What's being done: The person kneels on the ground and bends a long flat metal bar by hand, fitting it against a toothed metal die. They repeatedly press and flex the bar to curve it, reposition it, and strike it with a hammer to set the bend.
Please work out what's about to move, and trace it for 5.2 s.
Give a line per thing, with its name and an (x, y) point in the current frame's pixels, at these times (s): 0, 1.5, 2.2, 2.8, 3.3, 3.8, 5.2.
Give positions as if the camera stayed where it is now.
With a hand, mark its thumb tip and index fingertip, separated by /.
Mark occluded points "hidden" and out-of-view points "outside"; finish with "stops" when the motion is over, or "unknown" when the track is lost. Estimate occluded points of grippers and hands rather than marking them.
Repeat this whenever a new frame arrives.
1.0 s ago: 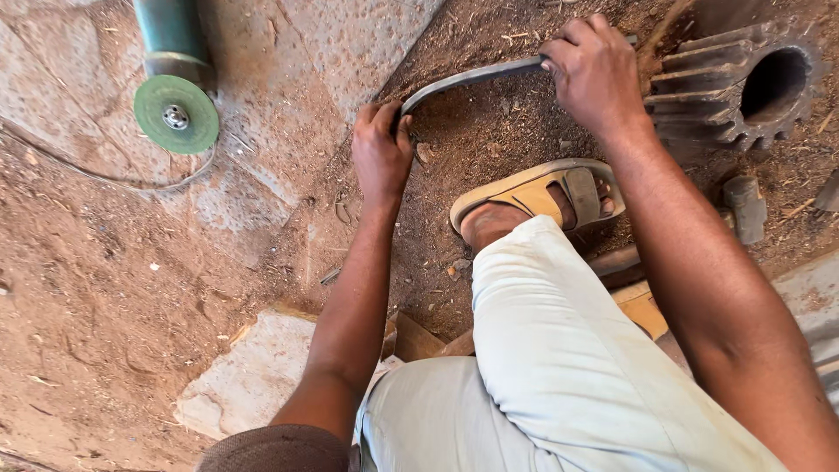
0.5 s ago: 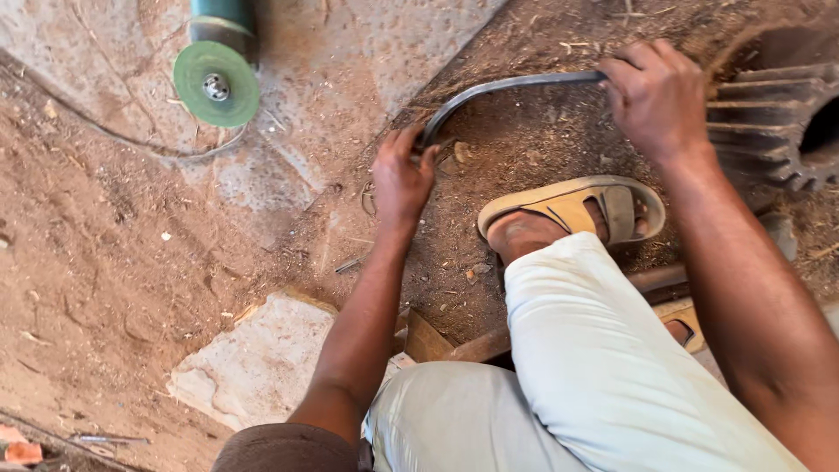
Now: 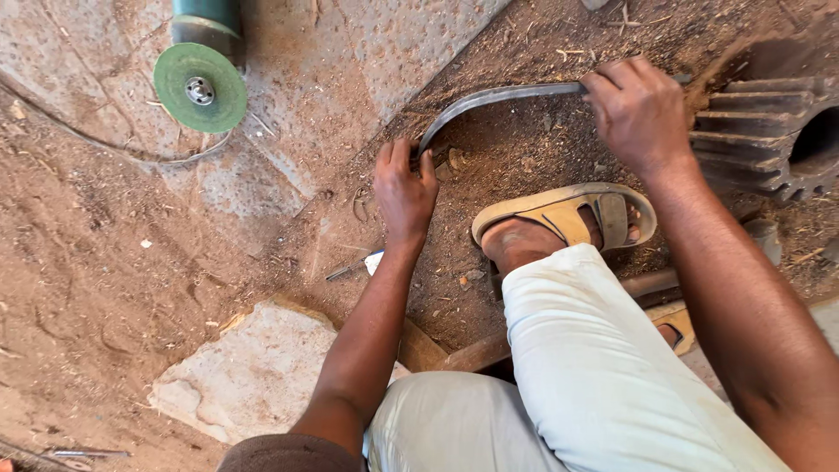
curved flat metal bar: (531, 90) (544, 89) (546, 89) (542, 87) (534, 88) (534, 89) (551, 86)
left hand: (426, 152)/(414, 150) (466, 111)/(462, 90) (472, 103)/(472, 87) (464, 108)/(464, 85) (409, 147)/(406, 133) (430, 149)/(420, 136) (483, 100)/(481, 85)
right hand: (591, 87)/(593, 81) (572, 83)/(573, 79) (586, 82)/(575, 78) (587, 79)/(573, 78) (642, 88)/(637, 82) (650, 78)/(648, 83) (647, 80)/(643, 81)

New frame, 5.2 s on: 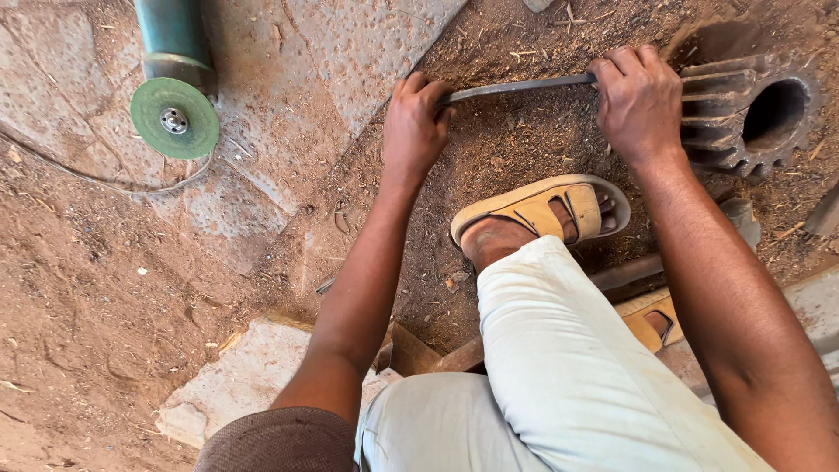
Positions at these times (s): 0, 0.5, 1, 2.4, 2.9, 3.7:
curved flat metal bar: (514, 87) (500, 89) (495, 89) (762, 81) (731, 92) (733, 90)
wooden-handled hammer: (628, 273) (628, 273) (628, 273) (694, 273) outside (805, 180)
left hand: (450, 105)/(446, 91) (345, 130)/(349, 126) (440, 207)/(443, 201) (664, 105)/(620, 106) (679, 110)/(635, 112) (674, 112)/(632, 118)
right hand: (606, 72)/(602, 73) (602, 78)/(595, 75) (474, 101)/(470, 85) (716, 255)/(688, 251) (769, 178)/(802, 183) (778, 185)/(758, 187)

